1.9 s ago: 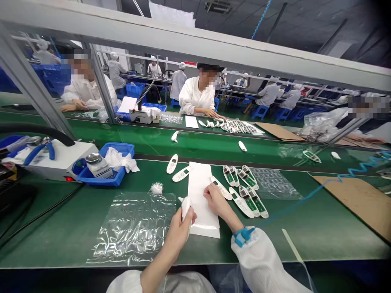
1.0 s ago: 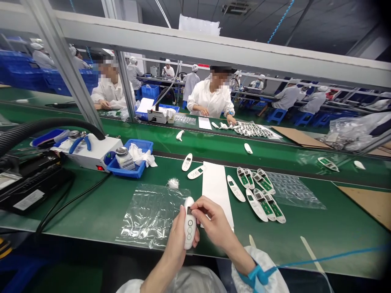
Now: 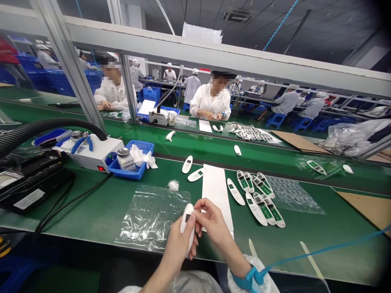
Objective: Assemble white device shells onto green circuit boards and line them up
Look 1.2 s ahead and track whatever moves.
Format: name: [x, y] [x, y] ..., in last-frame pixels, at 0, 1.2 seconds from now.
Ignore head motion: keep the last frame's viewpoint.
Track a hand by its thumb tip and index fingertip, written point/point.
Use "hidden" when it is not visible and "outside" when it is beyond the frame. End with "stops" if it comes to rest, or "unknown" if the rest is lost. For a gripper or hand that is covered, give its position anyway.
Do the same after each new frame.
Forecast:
assembled white thermometer: [188, 228] [205, 142]
white front shell: [238, 151] [224, 146]
left hand: [195, 213]/[197, 230] [170, 182]/[172, 184]
right hand: [192, 210]/[196, 210] [224, 150]/[227, 149]

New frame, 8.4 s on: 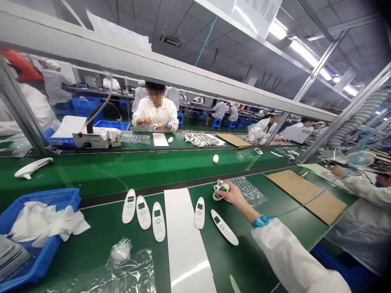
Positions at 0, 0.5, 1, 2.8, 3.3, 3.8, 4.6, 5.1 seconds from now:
white device body with green circuit board: [221, 190] [220, 202] outside hidden hidden hidden hidden hidden
white front shell with buttons: [216, 159] [216, 159] [216, 159] hidden outside hidden hidden hidden
right hand: [217, 190]/[221, 188] [225, 208]/[228, 211] outside [185, 163]/[182, 161] outside outside unknown

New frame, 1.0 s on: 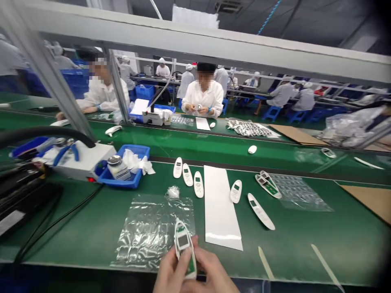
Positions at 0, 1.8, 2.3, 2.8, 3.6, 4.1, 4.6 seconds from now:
white device body with green circuit board: [185, 248] hidden hidden hidden outside outside outside
white front shell with buttons: [252, 150] hidden [184, 268] [151, 279] outside outside outside
right hand: [183, 282]/[184, 266] [228, 146]/[224, 144] [191, 229]/[199, 237] [139, 254]/[139, 264] [118, 264]/[121, 275] [115, 262]/[123, 268] [98, 285]/[113, 274]

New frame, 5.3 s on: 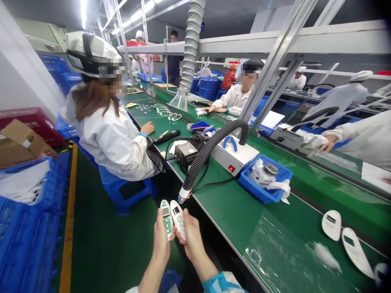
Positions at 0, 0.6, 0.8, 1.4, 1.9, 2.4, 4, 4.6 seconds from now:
white device body with green circuit board: [166, 220] [165, 214] [168, 213] [182, 254] [188, 250] [219, 265] outside outside
white front shell with buttons: [178, 220] [177, 217] [179, 217] [208, 261] [219, 265] [228, 269] outside outside
left hand: [164, 208]/[173, 220] [161, 203]/[170, 212] [166, 205]/[173, 216] [178, 234]/[191, 245] [186, 236]/[192, 233] [234, 265]/[227, 247] outside outside
right hand: [184, 206]/[175, 221] [181, 204]/[174, 216] [186, 207]/[177, 220] [221, 251]/[198, 255] [231, 260]/[209, 260] [221, 284]/[221, 253] outside outside

